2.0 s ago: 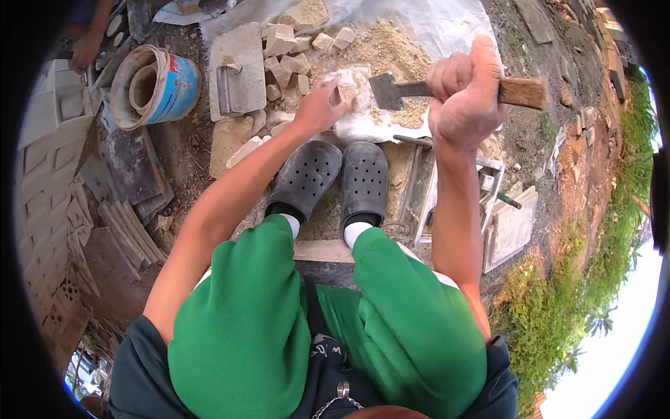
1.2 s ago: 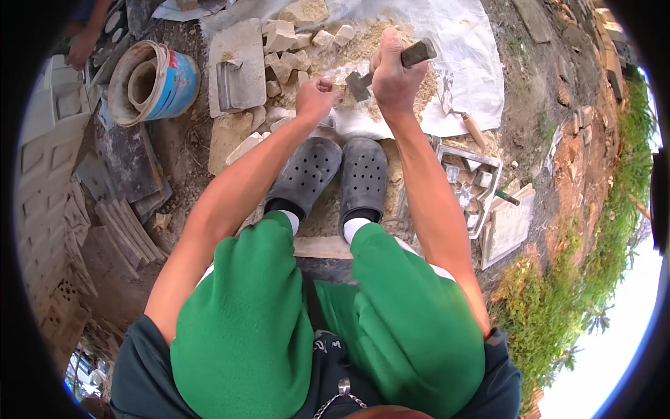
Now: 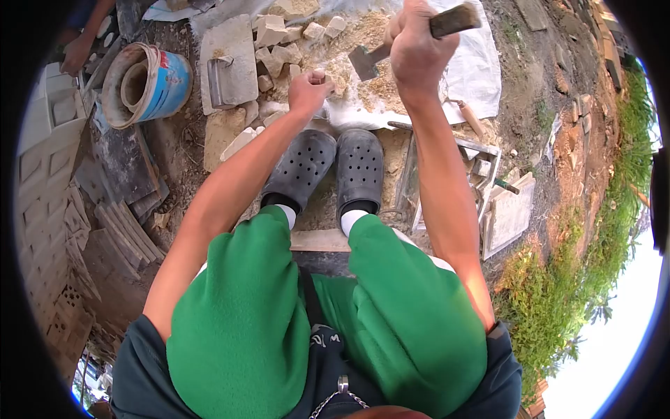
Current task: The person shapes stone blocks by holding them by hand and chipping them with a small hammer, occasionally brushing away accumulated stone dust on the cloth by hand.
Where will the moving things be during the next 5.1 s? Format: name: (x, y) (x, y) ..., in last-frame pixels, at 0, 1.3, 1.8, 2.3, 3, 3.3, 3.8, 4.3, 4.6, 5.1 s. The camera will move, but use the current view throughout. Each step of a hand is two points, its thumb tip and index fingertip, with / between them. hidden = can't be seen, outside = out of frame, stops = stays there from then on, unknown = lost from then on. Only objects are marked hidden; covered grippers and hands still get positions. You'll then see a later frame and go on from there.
small hammer with wooden handle: (403, 42) (369, 47) (376, 41) (382, 41) (388, 57) (389, 65) (394, 71) (400, 73) (405, 75) (415, 81)
left hand: (335, 84)/(323, 79) (333, 84)/(320, 78) (335, 85)/(322, 78) (335, 84)/(322, 78) (335, 91)/(325, 73) (334, 96)/(332, 75) (332, 94)/(322, 71) (339, 96)/(332, 77) (356, 98)/(333, 80) (341, 97)/(333, 74)
right hand: outside/(398, 31) (367, 2)/(360, 21) outside/(369, 17) outside/(373, 18) (428, 10)/(420, 44) (414, 27)/(416, 65) (419, 36)/(418, 73) (428, 39)/(422, 76) (439, 44)/(431, 81) (457, 45)/(443, 82)

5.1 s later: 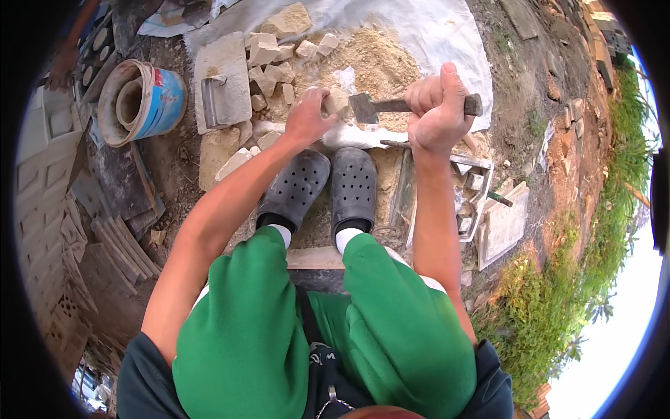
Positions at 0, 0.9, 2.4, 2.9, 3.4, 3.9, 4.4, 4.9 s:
small hammer with wooden handle: (406, 105) (420, 73) (391, 63) (356, 98) (416, 103) (405, 120) stops
small beige stone block: (336, 102) (334, 102) (331, 104) (314, 110) (331, 105) hidden hidden hidden
left hand: (334, 117)/(325, 93) (331, 112)/(320, 104) (308, 98)/(307, 98) (318, 119)/(310, 97) (301, 117)/(296, 95) (338, 105)/(334, 93) (339, 34)/(343, 22) (350, 46)/(356, 43)
right hand: (448, 67)/(434, 105) (474, 12)/(456, 73) outside/(436, 50) (373, 61)/(370, 93) (463, 80)/(452, 114) (436, 96)/(425, 123) (420, 97)/(410, 120) (420, 97)/(410, 122)

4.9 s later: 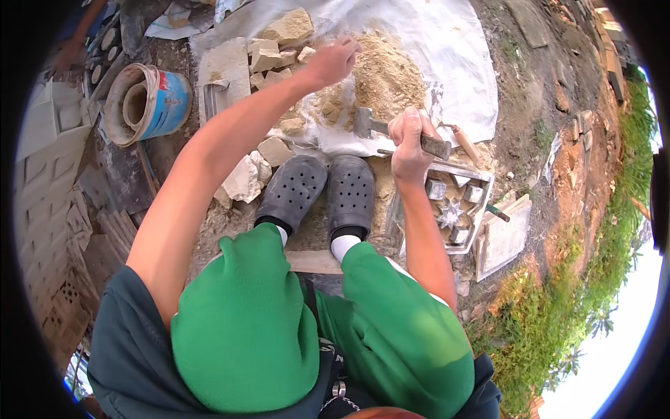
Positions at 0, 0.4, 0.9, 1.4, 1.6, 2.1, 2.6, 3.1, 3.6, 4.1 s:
small hammer with wooden handle: (396, 132) (390, 135) (388, 139) (387, 134) (390, 134) (408, 139) (410, 140) (411, 138) (408, 134) (400, 135)
pale squarish stone chunk: (325, 55) (325, 55) (325, 55) (325, 55) (325, 55) (335, 59) (339, 55) hidden hidden hidden
left hand: (350, 53)/(356, 50) (336, 126)/(342, 117) (330, 116)/(330, 111) (327, 115)/(313, 97) (339, 106)/(313, 77) (353, 87)/(328, 71) (344, 70)/(350, 51) (332, 43)/(343, 32) (347, 56)/(346, 53) (323, 77)/(328, 73)
right hand: (411, 110)/(402, 135) (418, 110)/(407, 136) (411, 116)/(399, 139) (406, 112)/(393, 133) (407, 113)/(394, 132) (430, 120)/(417, 142) (430, 121)/(417, 143) (432, 121)/(419, 144) (427, 116)/(414, 138) (416, 112)/(404, 133)

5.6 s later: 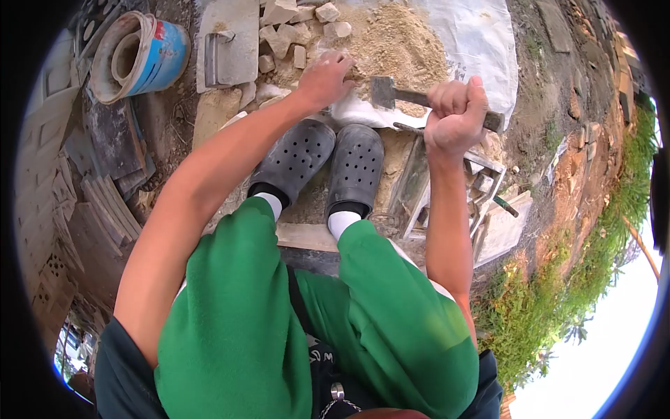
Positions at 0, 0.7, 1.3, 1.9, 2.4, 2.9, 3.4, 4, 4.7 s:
small hammer with wooden handle: (429, 102) (411, 71) (411, 61) (391, 53) (410, 47) (420, 50) (405, 61) (399, 57) (379, 73)
small tan stone fragment: (350, 80) (346, 78) (342, 76) (344, 72) (341, 66) (341, 69) (340, 72) (340, 73) (335, 77)
left hand: (353, 78)/(351, 68) (355, 83)/(346, 73) (347, 72)/(346, 69) (346, 71)/(347, 68) (344, 69)/(343, 67) (346, 72)/(342, 69) (346, 72)/(344, 69) (343, 73)/(343, 70) (333, 63)/(333, 60)
right hand: (475, 83)/(458, 114) (448, 24)/(442, 70) (456, 14)/(434, 54) (409, 8)/(401, 49) (443, 4)/(427, 43) (456, 2)/(432, 44) (425, 23)/(405, 58) (417, 13)/(409, 50) (386, 30)/(375, 63)

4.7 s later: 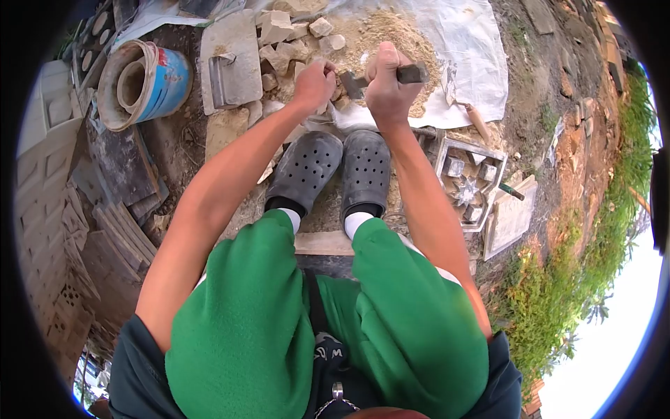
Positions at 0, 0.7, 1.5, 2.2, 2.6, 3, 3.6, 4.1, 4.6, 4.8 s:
small hammer with wooden handle: (379, 81) (404, 82) (420, 83) (423, 65) (405, 64) (392, 70) (411, 70) (392, 76) (390, 74) (408, 64)
left hand: (332, 75)/(331, 72) (336, 95)/(331, 85) (347, 87)/(341, 81) stops
right hand: (380, 41)/(373, 72) (429, 48)/(411, 79) (444, 51)/(421, 80) (444, 24)/(425, 56) (423, 20)/(405, 53) (405, 35)/(393, 66) (435, 29)/(412, 63) (404, 45)/(391, 76) (403, 38)/(389, 67) (429, 21)/(412, 57)

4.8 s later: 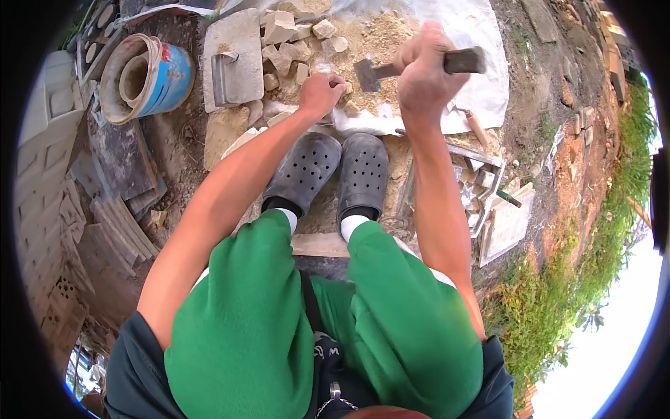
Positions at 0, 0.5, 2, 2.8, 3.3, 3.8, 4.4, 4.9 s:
small hammer with wooden handle: (408, 68) (415, 71) (392, 80) (421, 83) (395, 75) (393, 78) (398, 76) (393, 72)
small tan stone fragment: (347, 88) (345, 88) (340, 88) (347, 89) (343, 90) (341, 89) (339, 86) (333, 82)
left hand: (345, 87)/(342, 84) (343, 87)/(341, 85) (341, 87)/(341, 84) (347, 90)/(340, 83) (344, 90)/(342, 85) (344, 88)/(341, 86) (342, 89)/(338, 86) (333, 80)/(332, 75)
right hand: (431, 27)/(412, 61) (447, 28)/(432, 69) (402, 44)/(390, 74) (444, 51)/(431, 80) (406, 37)/(396, 71) (414, 44)/(403, 76) (422, 38)/(409, 72) (409, 31)/(394, 66)

